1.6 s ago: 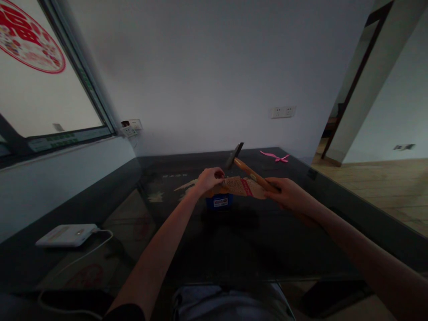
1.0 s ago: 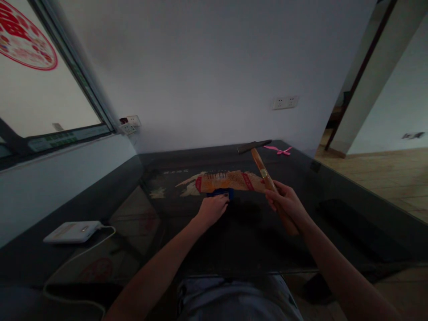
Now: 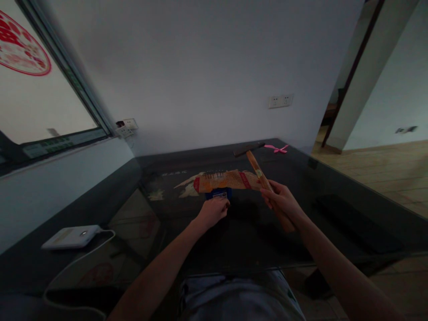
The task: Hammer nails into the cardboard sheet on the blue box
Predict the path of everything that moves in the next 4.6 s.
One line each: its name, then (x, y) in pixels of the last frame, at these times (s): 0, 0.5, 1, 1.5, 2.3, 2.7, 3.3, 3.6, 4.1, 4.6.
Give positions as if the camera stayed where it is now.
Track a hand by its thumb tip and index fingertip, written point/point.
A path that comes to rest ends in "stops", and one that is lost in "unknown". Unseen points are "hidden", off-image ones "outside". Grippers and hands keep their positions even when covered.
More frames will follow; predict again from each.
wooden-handled hammer: (263, 179) (264, 181) (261, 182) (259, 183) (255, 174) (254, 175) (254, 171) stops
left hand: (225, 210)/(229, 207) (222, 178)/(221, 176) (226, 169)/(226, 168) (225, 173)/(226, 171) (225, 174)/(225, 172) (225, 174)/(224, 172) (225, 175)/(224, 173) (225, 175)/(224, 173) (225, 175)/(223, 172) (221, 174)/(220, 163)

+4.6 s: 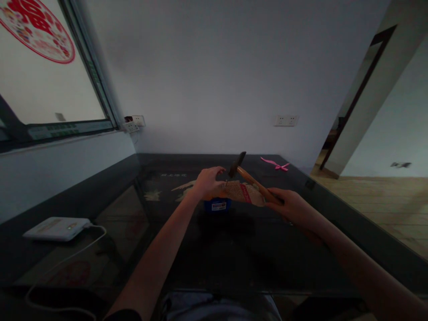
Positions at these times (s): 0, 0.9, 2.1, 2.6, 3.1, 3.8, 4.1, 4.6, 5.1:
wooden-handled hammer: (259, 185) (257, 186) (253, 192) (253, 190) (253, 186) (248, 190) (248, 188) (246, 185) (244, 187)
left hand: (224, 183)/(225, 172) (222, 184)/(223, 183) (225, 184)/(225, 183) (227, 183)/(226, 181) (220, 184)/(220, 180) stops
right hand: (267, 204)/(261, 197) (264, 204)/(258, 197) (262, 210)/(256, 204) (262, 210)/(255, 201) (258, 204)/(252, 195) (257, 207)/(249, 197) (257, 206)/(249, 196) (253, 203)/(245, 193) (253, 204)/(246, 197)

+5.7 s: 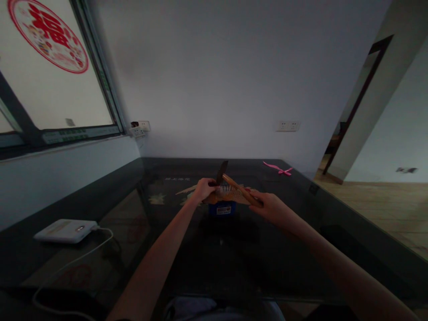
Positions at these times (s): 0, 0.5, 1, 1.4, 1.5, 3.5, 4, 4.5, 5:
wooden-handled hammer: (243, 191) (242, 188) (238, 190) (237, 191) (237, 190) (298, 242) (277, 224) (266, 212) (263, 209)
brown cardboard sheet with red stripes: (231, 195) (231, 195) (231, 195) (231, 195) (231, 195) (253, 190) (273, 182) stops
blue box: (222, 209) (222, 209) (222, 209) (222, 209) (222, 209) (232, 203) (259, 193) stops
left hand: (218, 187)/(218, 186) (217, 188)/(217, 185) (214, 187)/(214, 186) (214, 187)/(213, 186) (213, 187)/(213, 186) (227, 205)/(223, 193) (255, 196)/(251, 185) (237, 201)/(236, 197) (241, 208)/(242, 201)
right hand: (252, 206)/(244, 196) (249, 204)/(242, 196) (244, 203)/(239, 200) (243, 204)/(237, 199) (243, 203)/(237, 199) (298, 246)/(292, 236) (278, 228)/(276, 222) (266, 215)/(266, 210) (265, 212)/(264, 207)

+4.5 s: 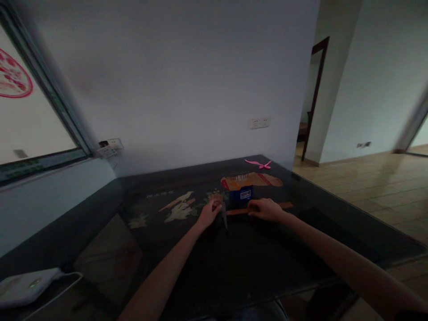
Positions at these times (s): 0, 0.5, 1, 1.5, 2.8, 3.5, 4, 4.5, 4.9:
left hand: (221, 206)/(220, 201) (225, 212)/(226, 204) (227, 211)/(226, 203) (234, 202)/(233, 194) (230, 212)/(227, 202) (222, 203)/(221, 197) (194, 205)/(201, 203) (196, 206)/(201, 201) (198, 205)/(205, 201)
right hand: (250, 214)/(249, 209) (249, 210)/(247, 205) (249, 209)/(248, 205) (257, 195)/(254, 190) (252, 205)/(255, 202) (251, 215)/(250, 206) (188, 219)/(186, 212) (188, 225)/(189, 213) (188, 223)/(191, 212)

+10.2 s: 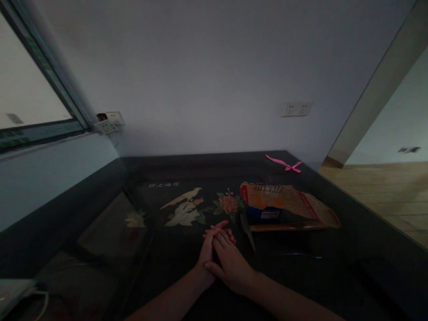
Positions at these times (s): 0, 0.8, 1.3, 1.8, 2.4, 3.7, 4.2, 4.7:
right hand: (203, 267)/(203, 236) (209, 253)/(201, 237) (204, 274)/(203, 239) (202, 259)/(204, 238) (207, 263)/(205, 245) (207, 261)/(207, 240) stops

